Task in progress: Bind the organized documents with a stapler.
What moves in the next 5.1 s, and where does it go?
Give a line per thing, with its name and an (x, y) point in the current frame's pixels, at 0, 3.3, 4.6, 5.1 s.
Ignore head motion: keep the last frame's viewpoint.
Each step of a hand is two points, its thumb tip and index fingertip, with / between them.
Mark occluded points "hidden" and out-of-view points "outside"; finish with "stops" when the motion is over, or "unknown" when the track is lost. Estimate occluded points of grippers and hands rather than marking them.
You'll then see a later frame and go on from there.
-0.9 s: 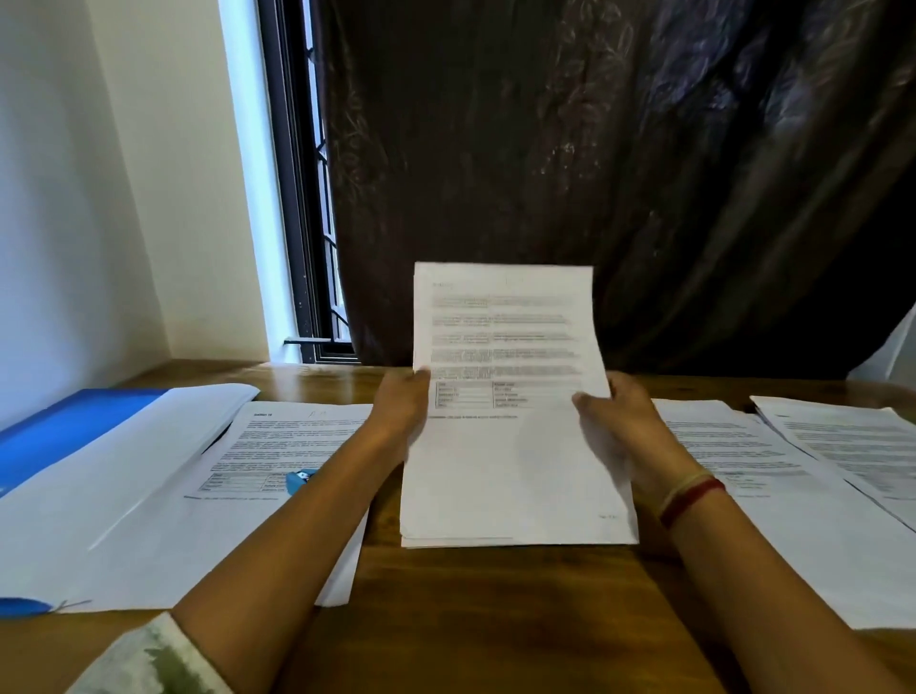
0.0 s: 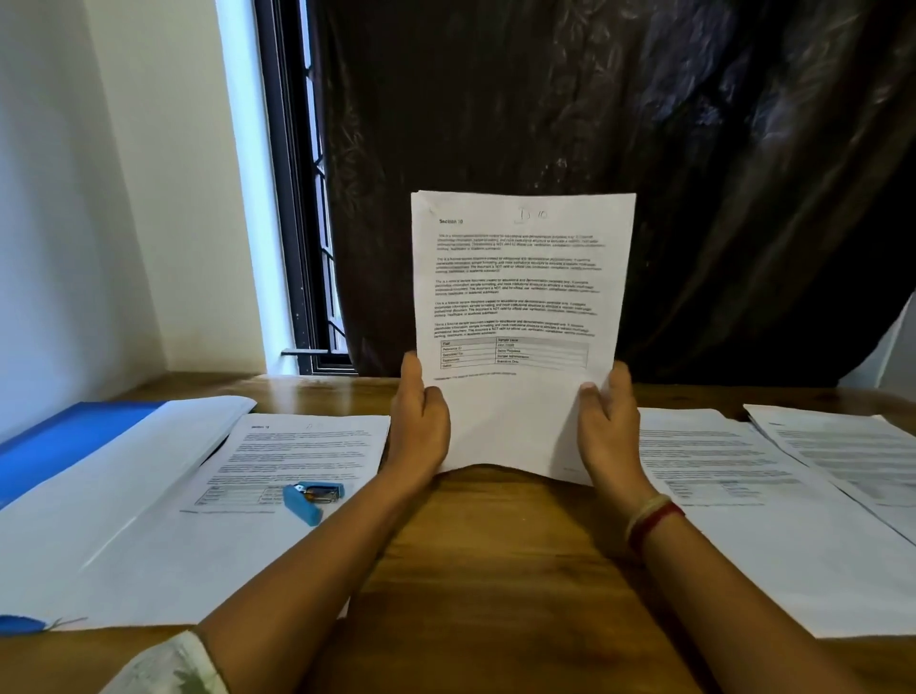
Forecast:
small blue stapler: (309, 499) (309, 499) (288, 478) (498, 388)
set of printed pages marked D: (518, 338) (502, 486) hidden (530, 524)
left hand: (429, 385)/(439, 355) (408, 429)/(422, 422) unknown
right hand: (588, 378)/(588, 357) (568, 443)/(555, 433) (294, 481)/(294, 457) (486, 369)/(489, 371)

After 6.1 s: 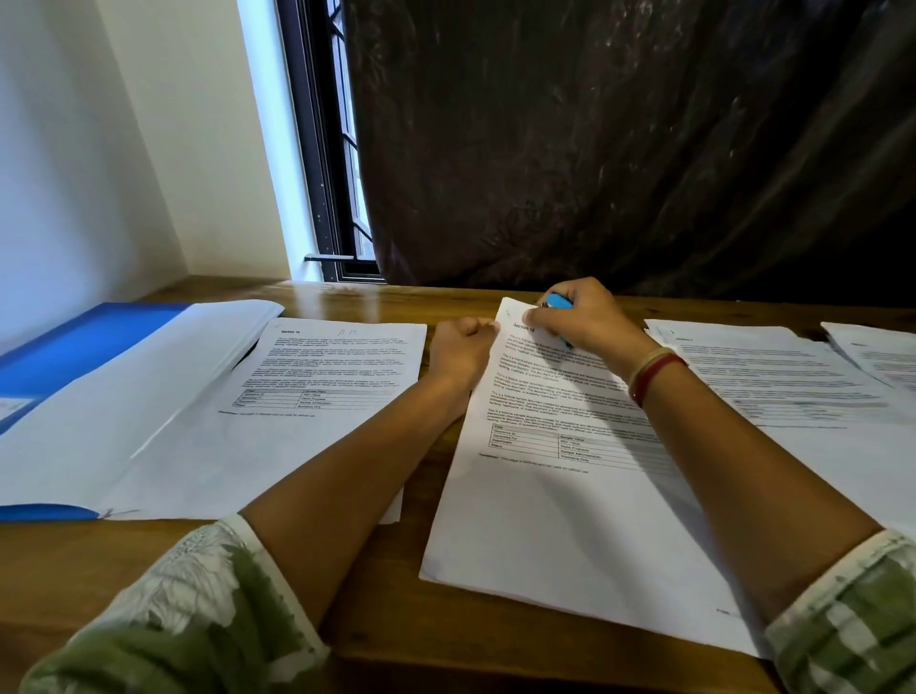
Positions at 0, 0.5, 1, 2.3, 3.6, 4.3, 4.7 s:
small blue stapler: (558, 305) (566, 300) (556, 312) (571, 290) (587, 296) (565, 298) (556, 297)
set of printed pages marked D: (580, 461) (583, 468) (584, 467) (585, 470) (590, 479) (589, 473) (586, 483)
left hand: (497, 317)/(505, 331) (487, 331)/(495, 341) (488, 332)/(495, 336) (512, 323)/(515, 340) (541, 325)/(541, 324) (521, 322)/(523, 323) (524, 325)/(531, 335)
right hand: (521, 314)/(531, 318) (557, 285)/(549, 274) (550, 305)/(545, 306) (556, 286)/(566, 266) (571, 306)/(562, 303) (553, 303)/(542, 258) (559, 291)/(535, 281)

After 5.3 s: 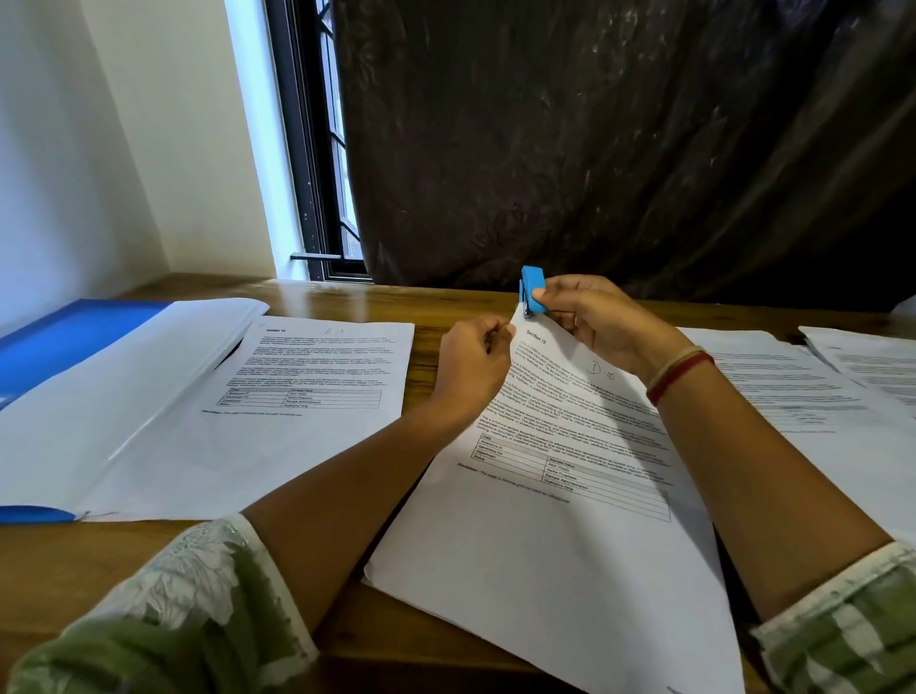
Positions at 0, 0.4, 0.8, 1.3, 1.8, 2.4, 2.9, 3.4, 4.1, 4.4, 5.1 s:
small blue stapler: (532, 291) (527, 295) (531, 304) (511, 310) (524, 308) (554, 288) (665, 262) (625, 343) (616, 371) (528, 392) (638, 333)
set of printed pages marked D: (570, 479) (567, 479) (567, 485) (567, 494) (566, 500) (569, 498) (562, 473) (518, 378) (502, 363) (393, 383) (375, 388)
left hand: (511, 326)/(515, 334) (515, 330)/(516, 331) (513, 339)/(518, 342) (534, 325)/(520, 349) (491, 295)/(521, 343) (500, 339)/(513, 350) (495, 349)/(501, 350) (404, 309)/(418, 310) (412, 329)/(421, 322) (312, 333)/(309, 327) (534, 331)/(527, 297)
right hand: (529, 295)/(520, 301) (524, 300)/(517, 307) (525, 315)/(519, 315) (513, 333)/(504, 327) (516, 310)/(514, 319) (549, 281)/(544, 288) (653, 224)/(645, 238) (590, 309)/(586, 327) (571, 350)/(571, 352) (492, 371)/(494, 380) (612, 320)/(616, 311)

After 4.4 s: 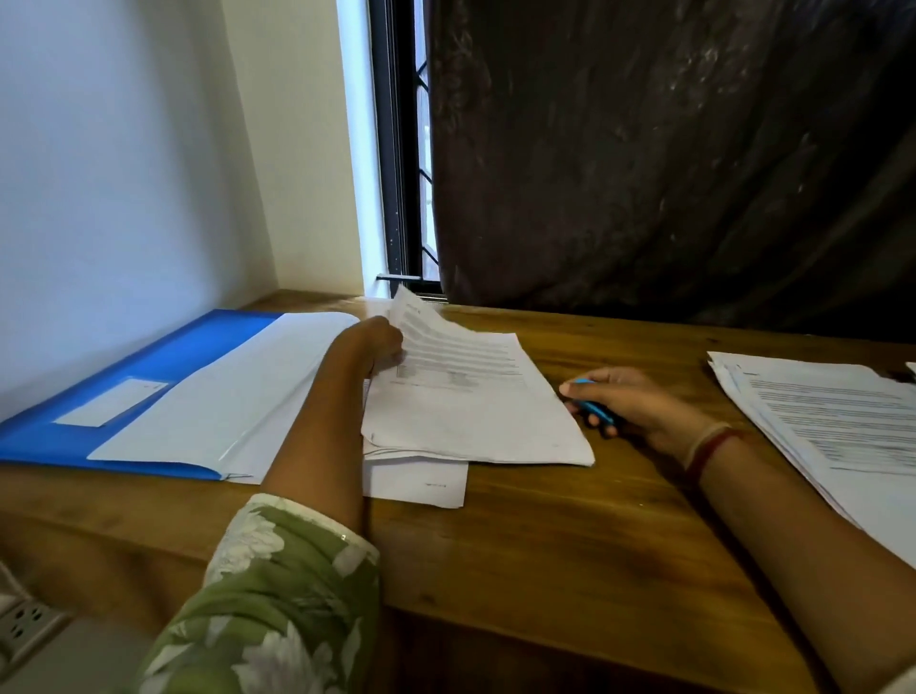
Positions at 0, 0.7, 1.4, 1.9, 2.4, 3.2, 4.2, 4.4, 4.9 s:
small blue stapler: (594, 406) (719, 357) (840, 381) (833, 390) (825, 399) (862, 415) stops
set of printed pages marked D: (465, 393) (444, 393) stops
set of printed pages marked C: (844, 436) (844, 436) outside (898, 427) (710, 428) (665, 430) stops
left hand: (397, 344)/(393, 339) (602, 352)/(597, 319) (763, 359)/(756, 369) (679, 355)/(684, 357) (574, 348)/(578, 345) (564, 349)/(569, 350) (542, 346)/(546, 327) (560, 357)/(566, 336) (579, 345)/(587, 348)
right hand: (559, 387)/(561, 395) (683, 344)/(687, 336) (788, 373)/(809, 377) (793, 341)/(765, 356) (800, 411)/(840, 388) (703, 365)/(758, 351) (705, 374)/(698, 365) (713, 375)/(697, 366) (726, 373)/(736, 360)

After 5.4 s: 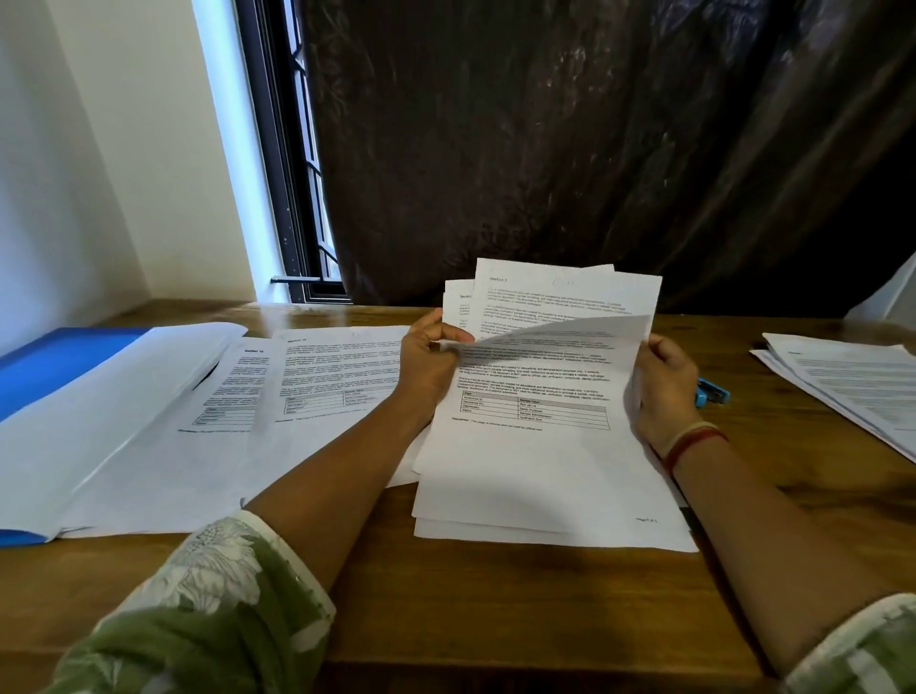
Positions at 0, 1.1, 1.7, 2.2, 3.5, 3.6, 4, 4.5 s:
single printed sheet: (570, 298) (624, 344) hidden hidden hidden hidden hidden hidden
single printed sheet: hidden hidden hidden hidden (669, 218) (683, 168) (654, 237) (558, 273)
left hand: (476, 344)/(475, 336) (461, 349)/(482, 352) (473, 355)/(475, 343) (474, 348)/(473, 340) (467, 345)/(470, 346) (467, 341)/(470, 347) (457, 342)/(462, 348) (458, 343)/(464, 340)
right hand: (633, 342)/(631, 338) (659, 307)/(654, 302) (641, 322)/(634, 341) (627, 356)/(628, 346) (746, 143)/(732, 138) (807, 59)/(786, 61) (739, 225)/(736, 219) (618, 352)/(609, 346)

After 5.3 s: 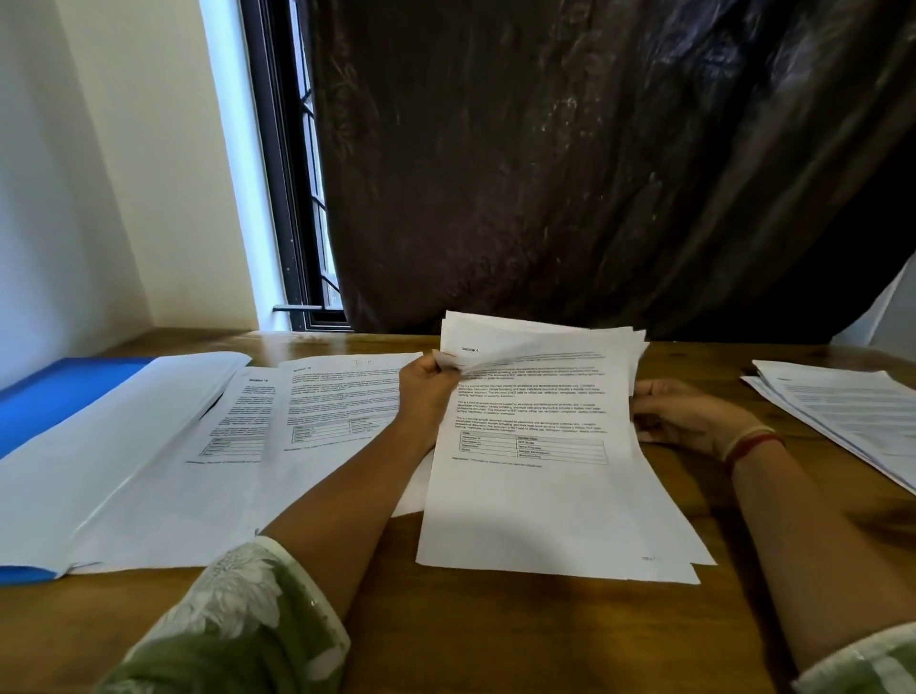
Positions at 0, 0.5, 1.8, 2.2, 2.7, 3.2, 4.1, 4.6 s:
single printed sheet: hidden hidden (681, 196) (666, 226) (665, 285) (579, 309) hidden hidden
right hand: (609, 401)/(597, 400) (609, 390)/(599, 383) (799, 135)/(785, 142) (777, 221)/(768, 214) (756, 295)/(752, 284) (635, 371)/(631, 368) (621, 375)/(617, 383) (616, 397)/(610, 392)

